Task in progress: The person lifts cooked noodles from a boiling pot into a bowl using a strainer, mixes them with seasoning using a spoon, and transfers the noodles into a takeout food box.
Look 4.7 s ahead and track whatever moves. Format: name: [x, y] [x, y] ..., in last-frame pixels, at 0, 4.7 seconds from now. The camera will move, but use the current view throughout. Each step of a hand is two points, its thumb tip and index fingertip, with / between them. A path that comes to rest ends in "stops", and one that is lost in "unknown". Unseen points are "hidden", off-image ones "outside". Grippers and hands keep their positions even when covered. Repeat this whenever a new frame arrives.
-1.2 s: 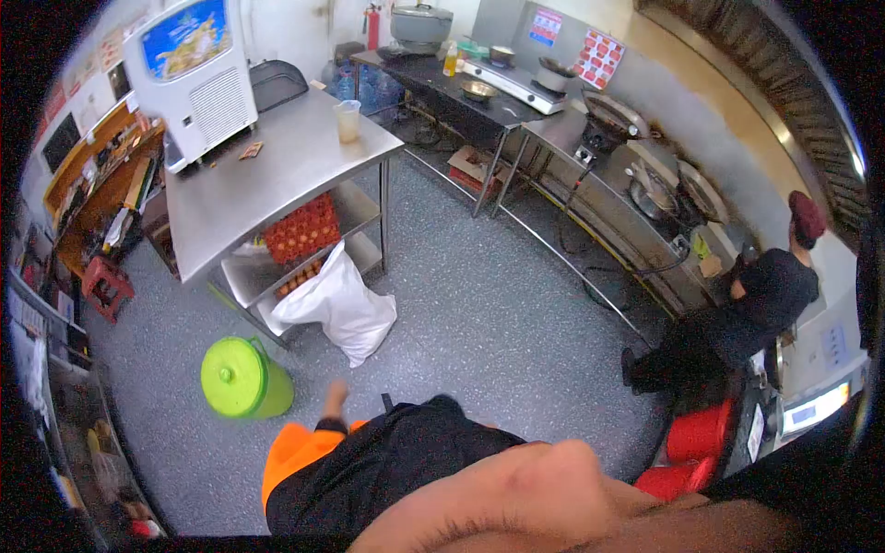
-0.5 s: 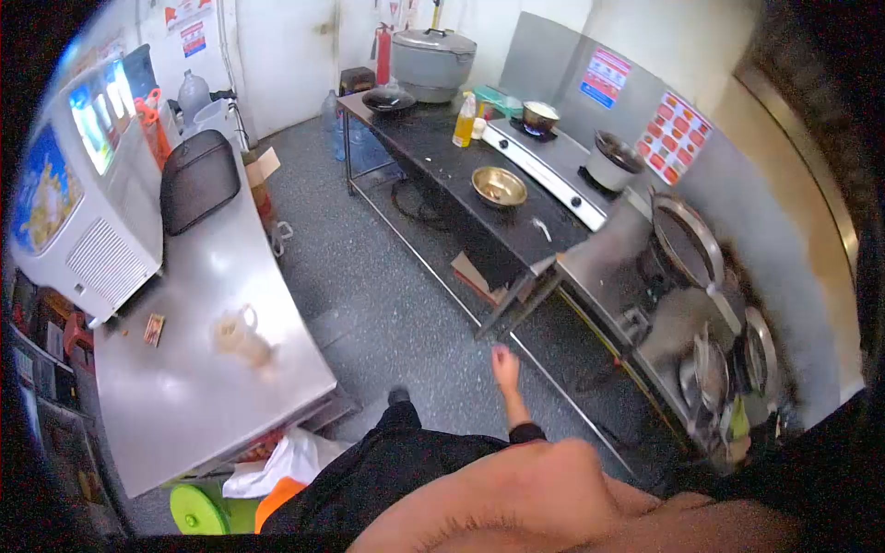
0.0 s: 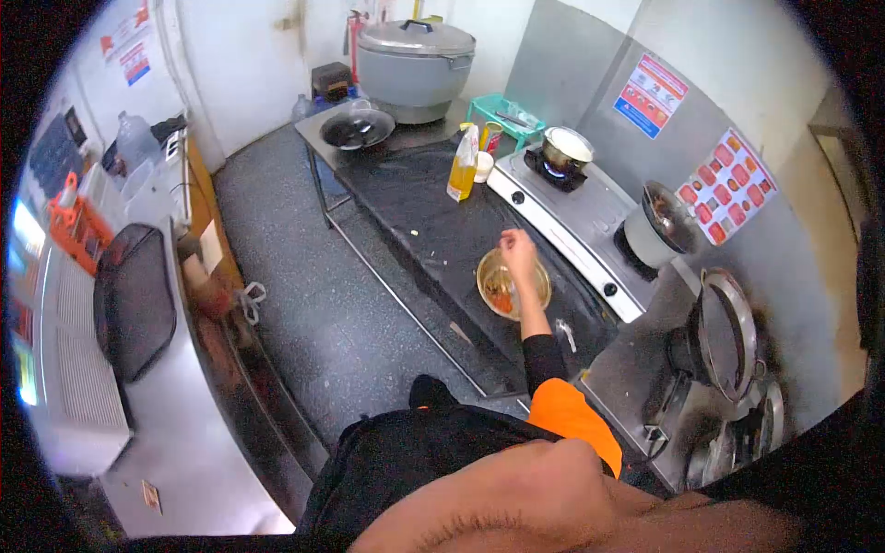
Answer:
left hand: [335, 455]/[336, 457] [308, 23]/[294, 12]
right hand: [506, 237]/[507, 233] [578, 149]/[575, 155]

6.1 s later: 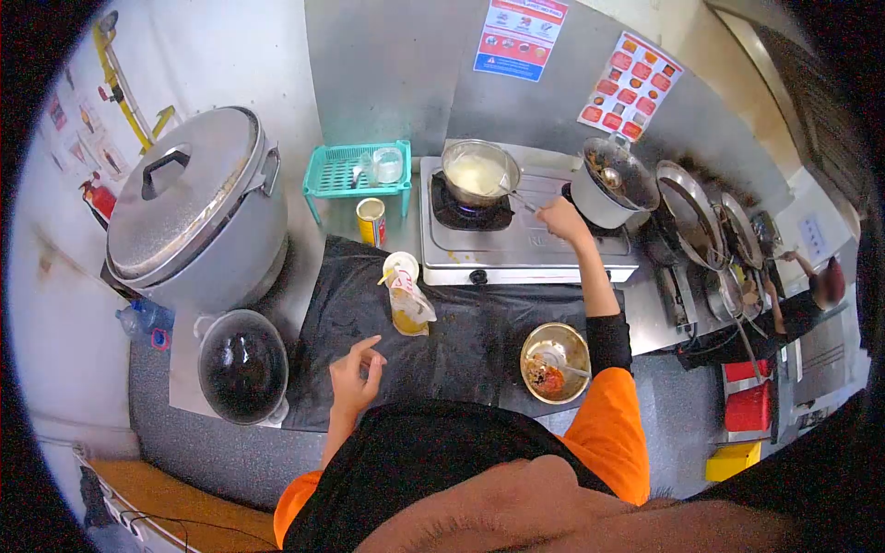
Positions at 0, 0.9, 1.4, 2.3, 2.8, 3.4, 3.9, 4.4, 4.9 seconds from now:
left hand: [377, 356]/[376, 339] [351, 347]/[350, 330] [355, 349]/[354, 332] [351, 347]/[350, 332] [355, 346]/[356, 332] [361, 348]/[360, 335] [355, 348]/[355, 335] [349, 349]/[348, 337] [356, 347]/[356, 334]
right hand: [537, 217]/[539, 217] [551, 214]/[553, 221] [553, 221]/[555, 206] [549, 219]/[539, 219] [550, 229]/[551, 212] [536, 220]/[537, 207] [543, 216]/[539, 215] [555, 216]/[554, 223] [547, 234]/[545, 213]

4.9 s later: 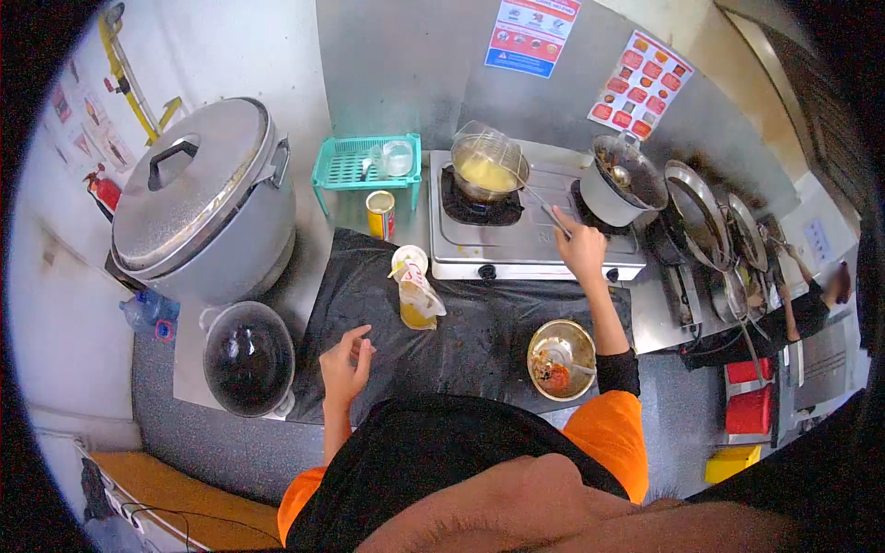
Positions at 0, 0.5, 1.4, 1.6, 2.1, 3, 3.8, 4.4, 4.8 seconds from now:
wire mesh strainer with long handle: [503, 162] [502, 168] [503, 171] [518, 150] [517, 149] [501, 171] [504, 157] [501, 171] [513, 155]
yellow noodles: [483, 173] [483, 173] [472, 169] [487, 155] [483, 173] [472, 172] [484, 172] [470, 170] [492, 154]

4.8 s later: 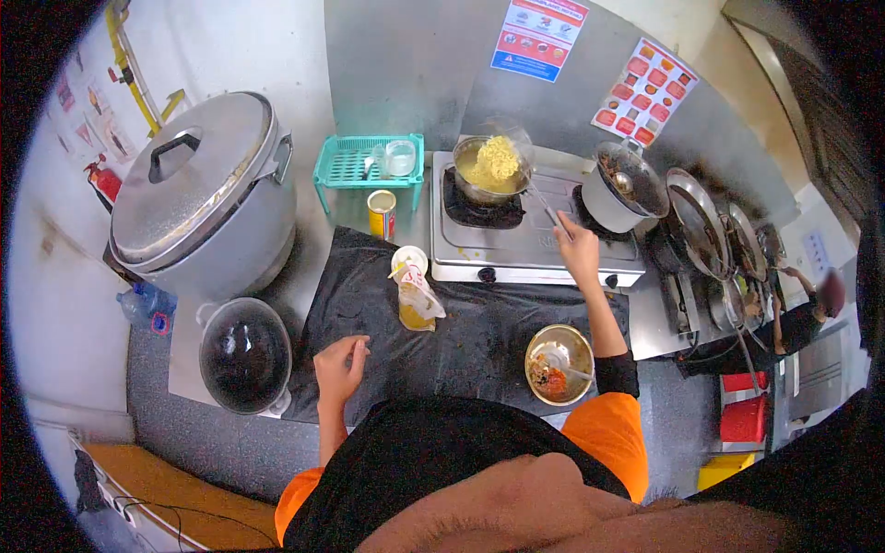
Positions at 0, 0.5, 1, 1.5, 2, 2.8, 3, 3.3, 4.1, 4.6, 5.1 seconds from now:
wire mesh strainer with long handle: [517, 159] [508, 169] [506, 173] [518, 157] [507, 172] [512, 156] [514, 144] [510, 171] [521, 157] [513, 155] [506, 173]
yellow noodles: [496, 158] [484, 177] [475, 173] [497, 166] [485, 176] [495, 169] [488, 176] [488, 176] [496, 163] [487, 175] [479, 176]

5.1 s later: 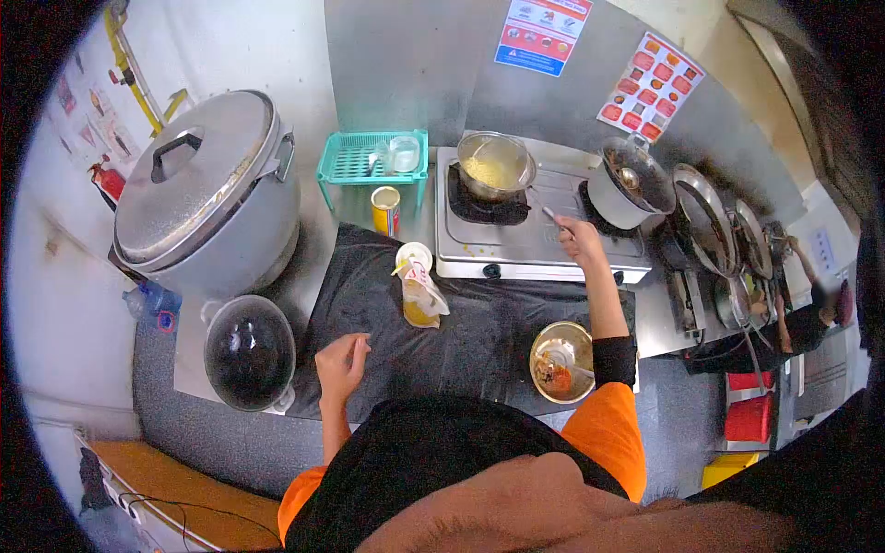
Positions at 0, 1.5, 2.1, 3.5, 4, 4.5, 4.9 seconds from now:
wire mesh strainer with long handle: [510, 169] [511, 171] [516, 153] [512, 159] [512, 168] [534, 146] [523, 135]
yellow noodles: [483, 171] [477, 169] [495, 166] [493, 170] [485, 172] [503, 151] [494, 172]
left hand: [361, 339]/[364, 338] [369, 340]/[371, 338] [374, 337]/[375, 337] [380, 340]/[380, 339] [399, 345]/[398, 344] stops
right hand: [559, 218]/[554, 217] [565, 218]/[565, 223] [557, 237]/[561, 219] [560, 235]/[564, 217] [558, 224]/[555, 218] [576, 221]/[574, 211] [567, 222]/[573, 204]

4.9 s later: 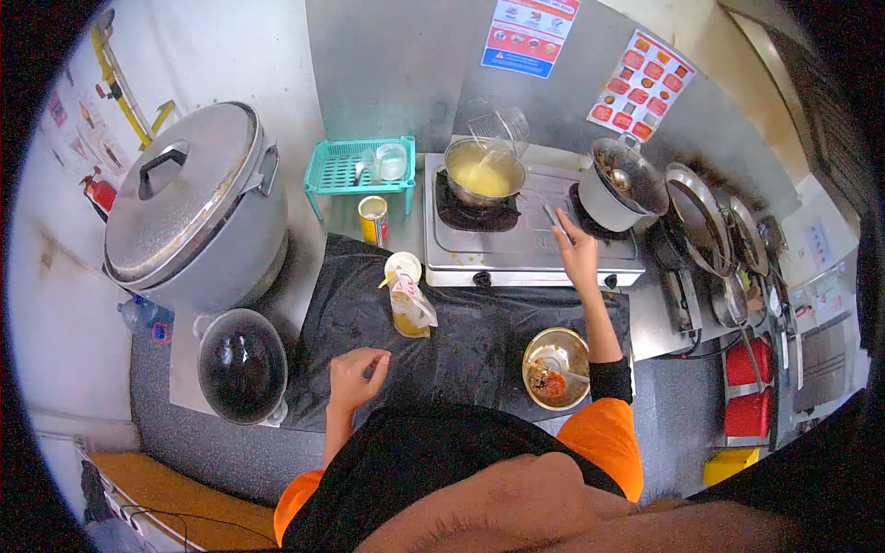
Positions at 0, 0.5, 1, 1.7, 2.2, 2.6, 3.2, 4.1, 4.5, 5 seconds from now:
wire mesh strainer with long handle: [509, 141] [500, 173] [511, 161] [537, 129] [499, 160] [498, 171] [496, 172] [524, 144] [530, 145] [534, 153]
yellow noodles: [481, 178] [481, 178] [475, 164] [496, 137] [476, 175] [476, 175] [466, 175] [487, 137] [491, 136] [502, 139]
left hand: [385, 357]/[384, 357] [384, 358]/[383, 357] [378, 356]/[378, 356] [380, 357]/[381, 356] [426, 373]/[424, 370] [457, 380]/[452, 378] [458, 365]/[451, 365] [469, 358]/[463, 359] [492, 283]/[497, 306] [488, 284]/[486, 293]
right hand: [556, 229]/[562, 210] [543, 233]/[544, 224] [571, 223]/[567, 225] [590, 210]/[584, 201] [549, 238]/[548, 218] [548, 231]/[547, 217] [569, 214]/[561, 216] [600, 214]/[596, 213] [601, 217]/[599, 219] [597, 233]/[604, 257]

